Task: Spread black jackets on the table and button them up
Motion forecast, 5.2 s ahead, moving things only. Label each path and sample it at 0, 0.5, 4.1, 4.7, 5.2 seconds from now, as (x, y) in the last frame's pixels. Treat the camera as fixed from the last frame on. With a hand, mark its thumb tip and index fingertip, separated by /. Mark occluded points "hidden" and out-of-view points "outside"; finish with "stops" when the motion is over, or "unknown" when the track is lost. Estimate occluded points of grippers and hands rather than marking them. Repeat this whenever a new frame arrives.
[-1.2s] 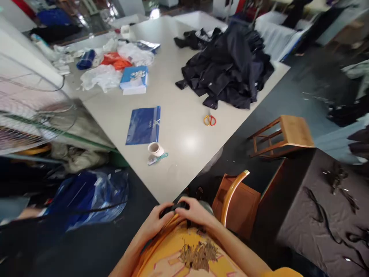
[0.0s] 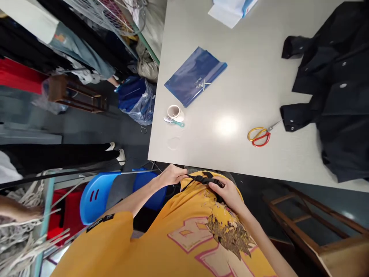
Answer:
left hand: (189, 175)/(181, 178) (227, 165)/(219, 166) outside outside outside
right hand: (209, 182)/(207, 181) (237, 186)/(234, 184) outside unknown

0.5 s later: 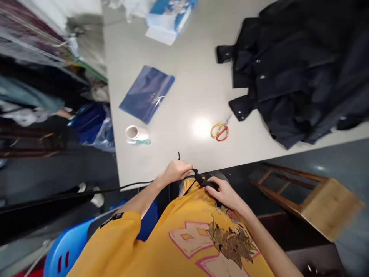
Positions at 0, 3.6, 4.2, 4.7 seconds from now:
left hand: (193, 171)/(188, 173) outside outside outside
right hand: (206, 187)/(205, 186) outside unknown

